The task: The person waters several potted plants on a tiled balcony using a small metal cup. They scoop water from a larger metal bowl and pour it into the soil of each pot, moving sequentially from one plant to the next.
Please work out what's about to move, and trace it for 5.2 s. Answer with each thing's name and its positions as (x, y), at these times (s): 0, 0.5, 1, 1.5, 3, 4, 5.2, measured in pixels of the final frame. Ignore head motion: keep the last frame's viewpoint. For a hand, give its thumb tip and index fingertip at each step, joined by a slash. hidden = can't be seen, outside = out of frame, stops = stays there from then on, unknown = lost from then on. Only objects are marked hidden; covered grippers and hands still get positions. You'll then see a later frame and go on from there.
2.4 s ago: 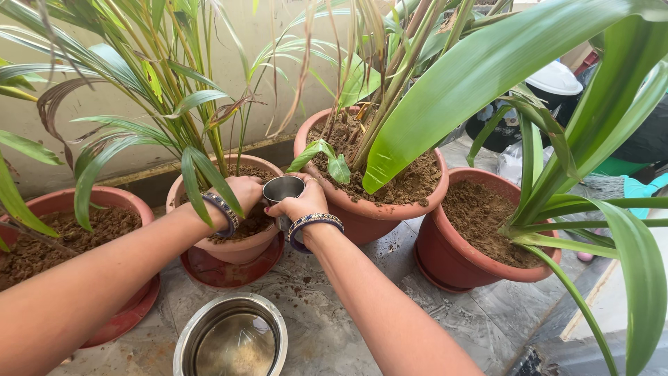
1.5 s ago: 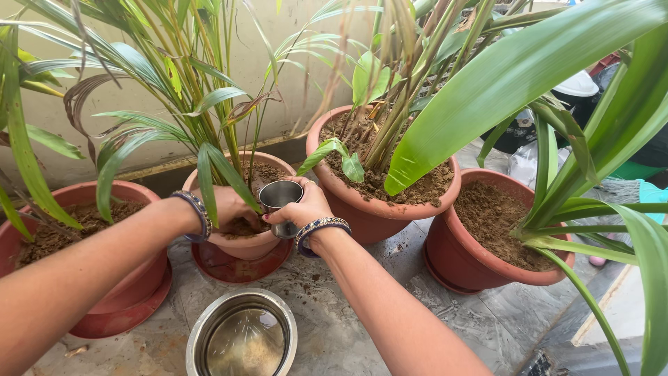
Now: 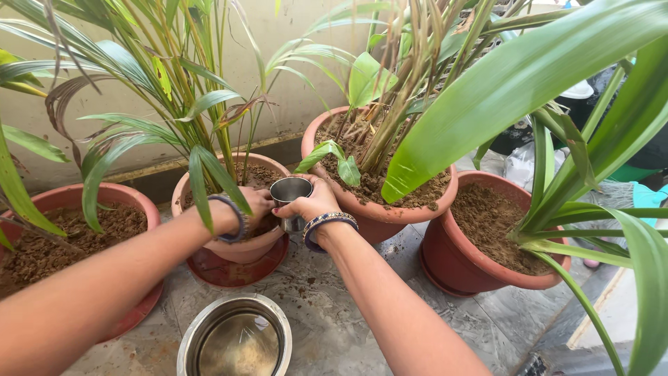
small steel cup: (290, 198) (289, 197) (290, 199) (292, 199) (277, 202) (299, 208) (288, 218)
left hand: (261, 221)/(272, 210) (253, 211)/(263, 206) (257, 225)/(273, 218) (220, 208)/(242, 210) (228, 221)/(215, 194) (278, 232)/(277, 223) (268, 233)/(270, 229)
right hand: (277, 215)/(286, 183) (278, 215)/(287, 178) (277, 217)/(288, 180) (281, 216)/(288, 180) (267, 219)/(277, 181) (290, 226)/(300, 190) (279, 237)/(291, 199)

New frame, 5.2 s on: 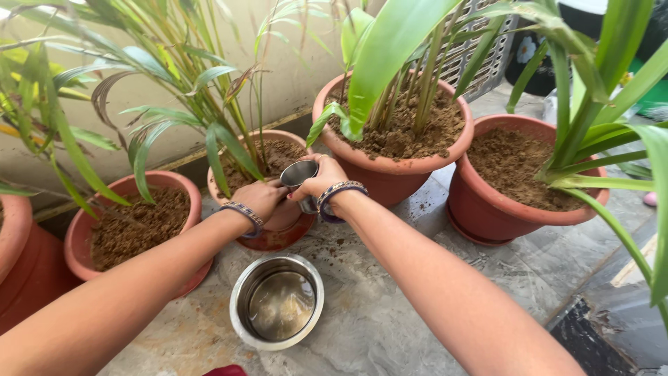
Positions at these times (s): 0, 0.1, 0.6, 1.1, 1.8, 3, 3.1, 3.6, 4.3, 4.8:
small steel cup: (300, 181) (302, 180) (302, 179) (298, 181) (241, 200) (164, 214) (162, 211) (157, 207) (163, 197) (179, 184)
left hand: (285, 197)/(287, 194) (288, 199)/(286, 194) (290, 195)/(284, 186) (271, 177)/(283, 169) (204, 203)/(211, 192) (151, 231)/(139, 216) (155, 229)/(139, 214) (156, 225)/(147, 215) (159, 225)/(148, 218) (148, 237)/(149, 219)
right hand: (292, 198)/(301, 163) (293, 199)/(302, 163) (295, 196)/(309, 159) (295, 197)/(305, 159) (233, 220)/(253, 170) (149, 232)/(167, 177) (151, 227)/(167, 170) (149, 228)/(157, 182) (158, 216)/(173, 174) (170, 204)/(192, 156)

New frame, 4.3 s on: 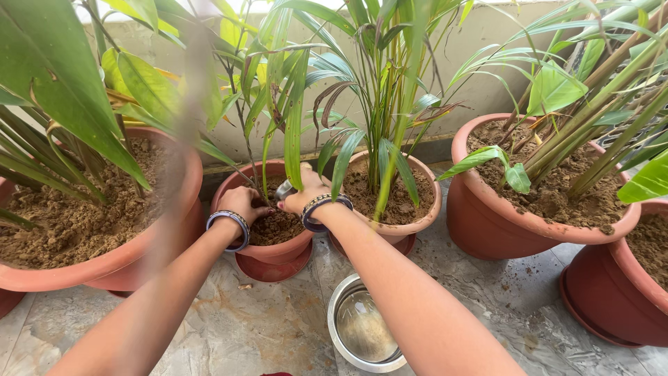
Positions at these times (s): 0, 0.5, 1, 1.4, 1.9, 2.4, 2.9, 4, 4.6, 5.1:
small steel cup: (286, 191) (304, 184) (296, 192) (294, 193) (295, 193) (287, 198) (289, 197) (284, 193) (292, 194) (290, 195)
left hand: (268, 213)/(260, 204) (258, 221)/(261, 205) (260, 232)/(261, 208) (255, 222)/(263, 212) (260, 241)/(267, 217) (251, 227)/(259, 217) (244, 213)/(261, 203) (254, 209)/(261, 193) (254, 229)/(262, 209) (254, 215)/(266, 204)
right hand: (280, 207)/(298, 172) (293, 200)/(321, 162) (283, 206)/(301, 176) (279, 208)/(299, 175) (277, 205)/(299, 175) (267, 210)/(292, 184) (266, 205)/(305, 184) (272, 208)/(305, 172) (275, 207)/(306, 202) (274, 210)/(305, 204)

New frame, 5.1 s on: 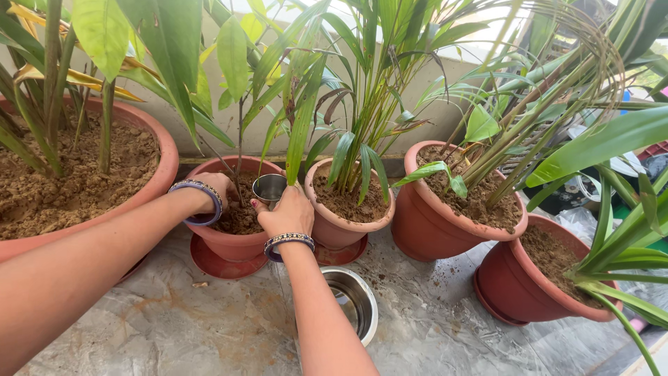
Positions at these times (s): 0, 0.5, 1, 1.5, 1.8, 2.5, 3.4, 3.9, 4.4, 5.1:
small steel cup: (269, 192) (276, 193) (267, 195) (256, 199) (260, 200) (264, 199) (262, 197) (268, 193) stops
left hand: (224, 212)/(236, 203) (220, 223)/(240, 220) (222, 219)/(240, 217) (232, 220)/(231, 214) (226, 213)/(236, 212) (237, 219)/(238, 213) (224, 232)/(229, 212) (217, 212)/(235, 211) (248, 233)/(254, 213) (216, 206)/(233, 206)
right hand: (253, 204)/(281, 202) (259, 203)/(294, 179) (249, 209)/(282, 201) (239, 215)/(272, 182) (243, 217)/(277, 182) (248, 216)/(281, 182) (248, 213)/(278, 176) (252, 210)/(287, 175) (256, 208)/(290, 175) (252, 210)/(283, 196)

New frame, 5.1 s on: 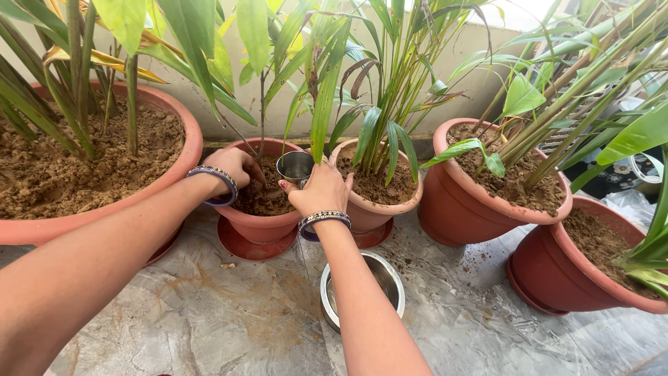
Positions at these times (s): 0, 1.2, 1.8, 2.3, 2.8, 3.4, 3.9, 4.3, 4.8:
left hand: (245, 182)/(262, 182) (256, 202)/(265, 188) (259, 197)/(271, 192) (246, 191)/(263, 189) (258, 207)/(272, 197) (250, 185)/(263, 186) (244, 191)/(263, 196) (255, 190)/(256, 171) (257, 189)/(259, 176)
right hand: (281, 184)/(310, 171) (277, 187)/(304, 173) (279, 183)/(306, 169) (284, 179)/(311, 178) (290, 178)/(311, 170) (293, 179)/(324, 165) (294, 180)/(321, 167) (291, 184)/(308, 155) (291, 183)/(298, 153)

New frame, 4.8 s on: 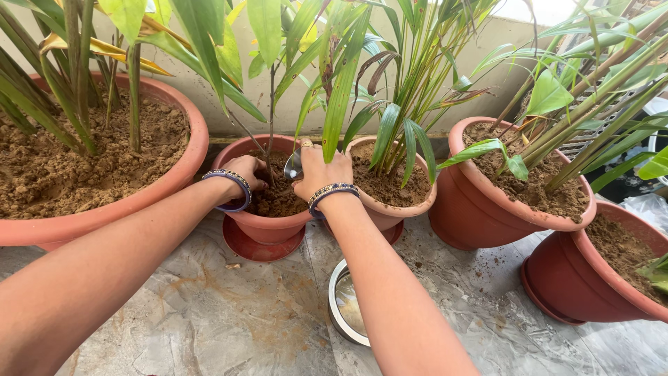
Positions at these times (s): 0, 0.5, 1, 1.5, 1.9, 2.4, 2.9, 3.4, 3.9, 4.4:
small steel cup: (295, 166) (290, 167) (288, 166) (284, 166) (289, 162) (311, 156) (312, 165) (310, 167) (312, 166) (318, 165)
left hand: (264, 187)/(266, 174) (263, 189)/(268, 177) (261, 189)/(266, 177) (261, 191)/(266, 178) (262, 193)/(263, 179) (250, 190)/(256, 182) (256, 183)/(266, 163) (260, 198)/(256, 182) (270, 198)/(271, 190) (293, 210)/(302, 195)
right hand: (300, 182)/(307, 151) (294, 183)/(303, 160) (295, 182)/(303, 160) (291, 182)/(299, 161) (287, 181)/(302, 149) (298, 169)/(324, 150) (297, 177)/(326, 162) (296, 179)/(327, 156) (298, 179)/(329, 151) (305, 177)/(334, 147)

